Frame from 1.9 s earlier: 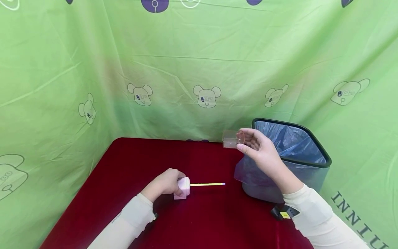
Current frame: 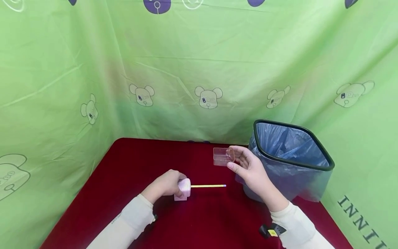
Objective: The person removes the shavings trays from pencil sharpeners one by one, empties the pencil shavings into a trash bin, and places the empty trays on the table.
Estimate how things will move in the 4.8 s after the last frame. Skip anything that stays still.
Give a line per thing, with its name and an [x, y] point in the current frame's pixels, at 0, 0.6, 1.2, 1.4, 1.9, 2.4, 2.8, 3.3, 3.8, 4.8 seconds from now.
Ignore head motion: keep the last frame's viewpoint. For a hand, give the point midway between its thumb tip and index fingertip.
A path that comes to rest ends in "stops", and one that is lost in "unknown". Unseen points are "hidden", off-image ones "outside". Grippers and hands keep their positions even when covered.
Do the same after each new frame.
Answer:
clear plastic shavings tray: [223, 156] [221, 160] [218, 165] [216, 167] [215, 171] [210, 179] [207, 183] [205, 188] [203, 191] [200, 197]
right hand: [234, 157] [231, 161] [228, 166] [226, 167] [224, 173] [219, 180] [216, 184] [214, 188] [212, 191] [209, 197]

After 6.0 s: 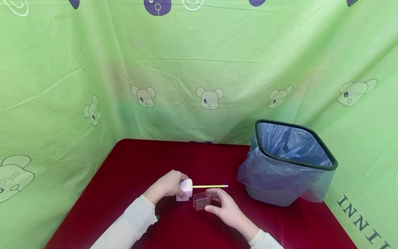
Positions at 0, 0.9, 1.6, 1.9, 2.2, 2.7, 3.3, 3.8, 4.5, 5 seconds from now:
right hand: [210, 201] [209, 203] [209, 205] [210, 206] [211, 206] [212, 208] stops

